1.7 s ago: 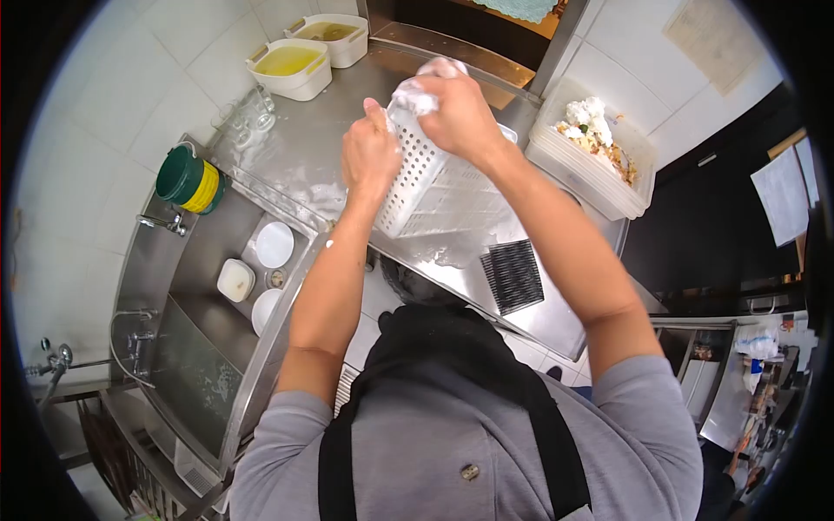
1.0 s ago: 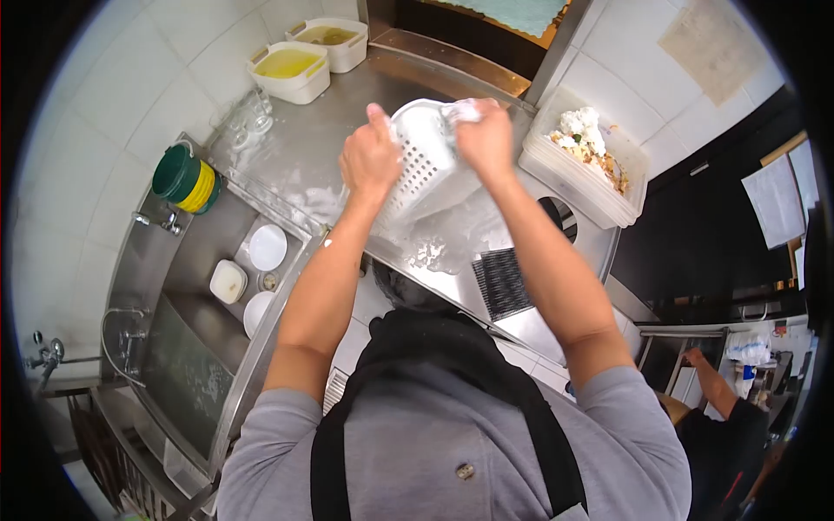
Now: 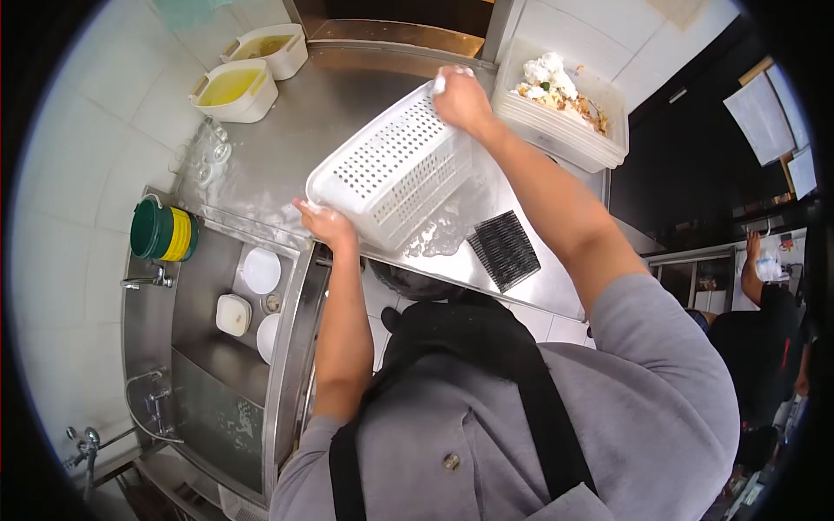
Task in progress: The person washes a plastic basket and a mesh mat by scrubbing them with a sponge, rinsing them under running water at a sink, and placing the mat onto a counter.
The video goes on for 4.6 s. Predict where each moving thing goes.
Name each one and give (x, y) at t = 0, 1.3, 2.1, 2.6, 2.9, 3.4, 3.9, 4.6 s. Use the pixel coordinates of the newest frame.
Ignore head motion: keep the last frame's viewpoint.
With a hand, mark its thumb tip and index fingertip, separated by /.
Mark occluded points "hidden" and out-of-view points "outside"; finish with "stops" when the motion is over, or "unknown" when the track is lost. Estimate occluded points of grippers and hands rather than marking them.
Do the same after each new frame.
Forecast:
white perforated plastic basket: (395, 167) (348, 137) (399, 173) (406, 169) (401, 184) (405, 201) (367, 199) (228, 283)
soapy scrubbing sponge: (444, 82) (403, 162) (485, 138) (419, 87) (367, 201) (378, 150) (380, 135) (353, 152)
left hand: (308, 197)/(299, 197) (394, 155)/(384, 144) (356, 126)/(351, 139) (377, 108)/(365, 136) (355, 142)/(349, 163) (346, 172)/(353, 194) (308, 181)/(319, 197) (182, 325)/(194, 311)
right hand: (443, 93)/(436, 80) (415, 166)/(423, 156) (493, 143)/(501, 137) (429, 91)/(433, 76) (377, 208)/(373, 183) (385, 153)/(376, 139) (372, 152)/(370, 132) (346, 143)/(335, 144)

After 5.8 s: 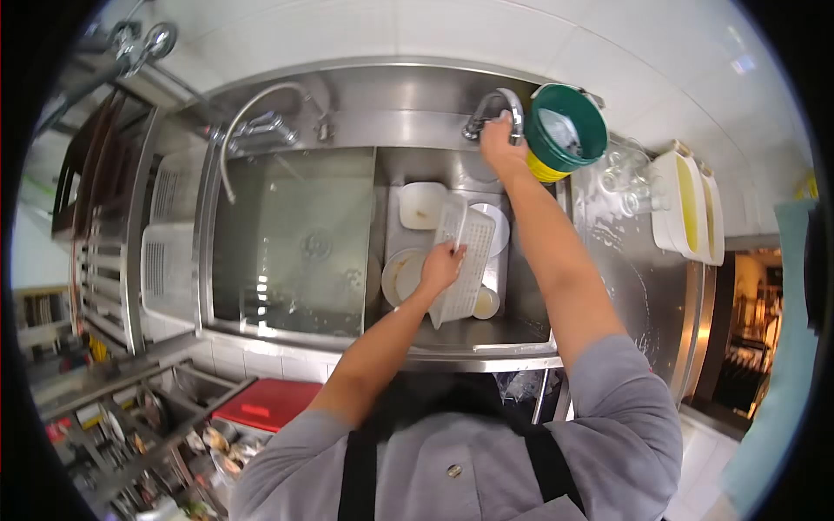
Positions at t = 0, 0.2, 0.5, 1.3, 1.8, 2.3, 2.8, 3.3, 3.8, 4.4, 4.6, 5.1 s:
white perforated plastic basket: (463, 260) (456, 246) (479, 232) (489, 238) (502, 223) (469, 220) (457, 227) (450, 221) (473, 227) (488, 221) (475, 229) (439, 228)
left hand: (465, 248)/(458, 253) (467, 239)/(461, 239) (468, 206)/(470, 207) (504, 197)/(500, 200) (511, 199)/(508, 196) (455, 226)/(460, 220) (451, 205)/(453, 210) (406, 220)/(416, 226) (462, 221)/(464, 218) (482, 207)/(480, 203) (459, 178)/(453, 191) (381, 212)/(397, 220)
right hand: (494, 138)/(506, 125) (479, 163)/(490, 162) (482, 151)/(469, 155) (536, 195)/(526, 199) (525, 278)/(517, 283) (479, 144)/(471, 151) (472, 183)/(471, 188) (471, 178)/(472, 190) (499, 141)/(475, 168) (520, 202)/(523, 198) (459, 182)/(469, 177) (466, 145)/(458, 162)

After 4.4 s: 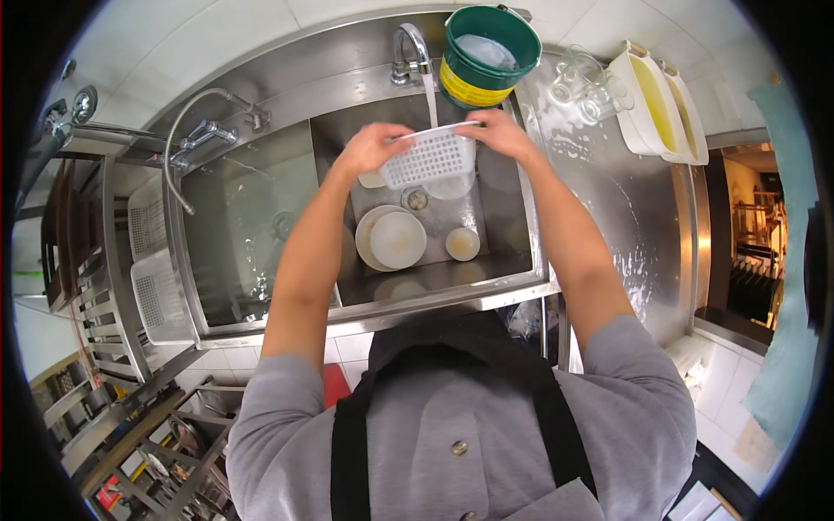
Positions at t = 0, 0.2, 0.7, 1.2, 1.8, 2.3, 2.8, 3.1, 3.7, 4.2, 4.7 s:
white perforated plastic basket: (427, 158) (416, 169) (391, 179) (421, 159) (405, 151) (409, 148) (411, 160) (437, 166) (383, 183) (346, 177) (495, 194)
left hand: (415, 144)/(415, 142) (381, 122)/(385, 138) (328, 179)/(346, 183) (379, 131)/(389, 127) (373, 153)/(381, 143) (396, 135)/(403, 129) (363, 154)/(371, 144) (428, 133)/(436, 139) (308, 187)/(326, 212) (283, 204)/(304, 187) (420, 203)/(441, 189)
right hand: (455, 130)/(461, 126) (385, 127)/(399, 120) (384, 89)/(383, 108) (408, 75)/(396, 102) (403, 54)/(384, 80) (379, 94)/(383, 108) (392, 81)/(392, 107) (404, 83)/(404, 113) (520, 171)/(506, 175) (523, 200)/(508, 207) (620, 322)/(605, 320)

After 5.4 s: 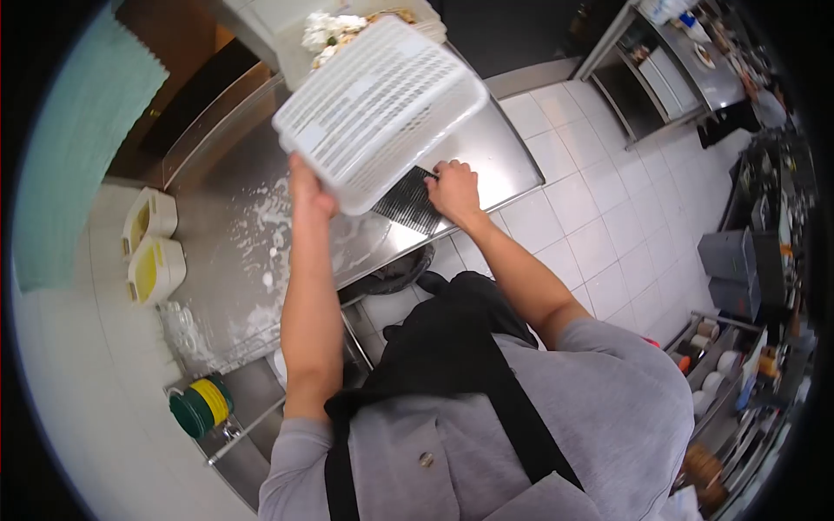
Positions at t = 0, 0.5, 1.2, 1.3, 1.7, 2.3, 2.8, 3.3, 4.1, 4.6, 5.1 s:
white perforated plastic basket: (380, 113) (468, 105) (434, 112) (434, 112) (434, 112) hidden hidden hidden hidden hidden hidden
black mesh mat: (409, 201) (407, 202) (287, 241) (256, 293) (269, 431) (198, 416) (182, 415) (165, 414) (234, 436) (242, 429) (250, 424)
left hand: (303, 145)/(321, 136) (392, 93)/(403, 107) (252, 266)/(256, 253) (249, 320)/(250, 306) (263, 449)/(261, 438) (297, 457)/(296, 449) (318, 454)/(318, 446) (230, 452)/(228, 445) (231, 450)/(228, 442) (241, 451)/(239, 444) (232, 432)/(234, 427)
right hand: (429, 180)/(440, 174) (422, 195)/(432, 188) (291, 234)/(295, 225) (246, 283)/(246, 273) (253, 430)/(253, 425) (198, 416)/(198, 416) (211, 407)/(212, 404) (153, 424)/(157, 425) (225, 452)/(228, 439) (224, 427)/(230, 425) (224, 434)/(222, 422)

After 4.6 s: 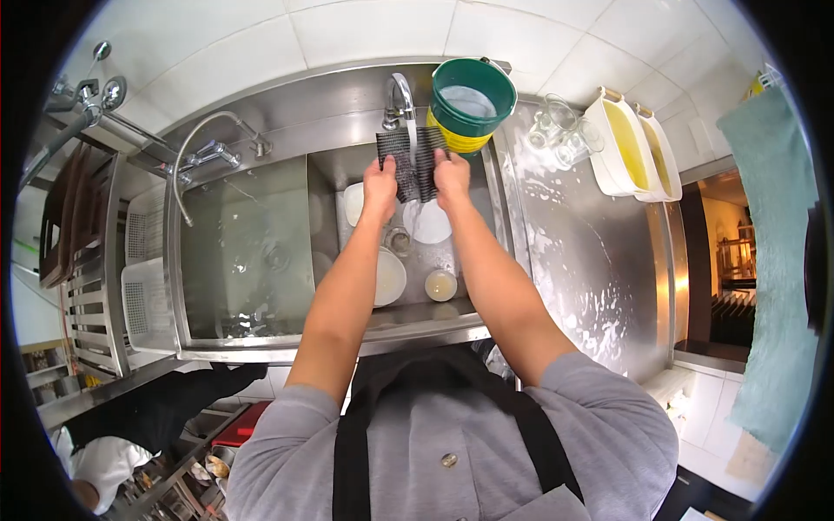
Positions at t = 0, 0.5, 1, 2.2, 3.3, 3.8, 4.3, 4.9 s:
black mesh mat: (413, 163) (418, 181) (404, 178) hidden (447, 181) (410, 192) (411, 181) (429, 163)
left hand: (390, 154)/(401, 156) (424, 154)/(427, 159) (397, 156)/(405, 157) (414, 185)/(421, 186) (414, 161)/(421, 158) (386, 166)/(388, 171) (407, 165)/(415, 163) (426, 159)/(429, 162)
right hand: (438, 149)/(432, 154) (435, 152)/(443, 146) (429, 143)/(399, 155) (451, 120)/(449, 114) (459, 158)/(462, 156) (398, 172)/(408, 167) (414, 175)/(413, 163) (420, 166)/(423, 158)

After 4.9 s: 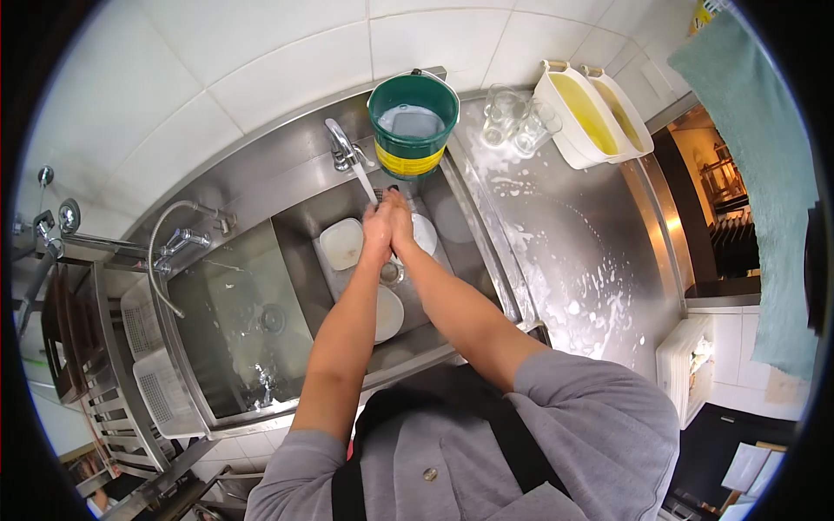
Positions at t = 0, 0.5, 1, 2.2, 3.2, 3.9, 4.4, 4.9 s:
black mesh mat: (388, 195) (382, 197) (376, 235) (408, 212) (381, 233) (374, 229) (369, 226) (340, 259)
left hand: (384, 195)/(389, 195) (384, 194)/(393, 198) (357, 199)/(371, 206) (353, 198)/(363, 202) (357, 214)/(360, 225) (389, 215)/(389, 198) (368, 230)/(368, 227) (350, 241)/(343, 246)
right hand: (381, 201)/(382, 190) (383, 191)/(385, 195) (387, 188)/(365, 200) (415, 174)/(425, 177) (349, 199)/(352, 198) (336, 159)/(340, 192) (369, 154)/(362, 158) (360, 208)/(371, 241)

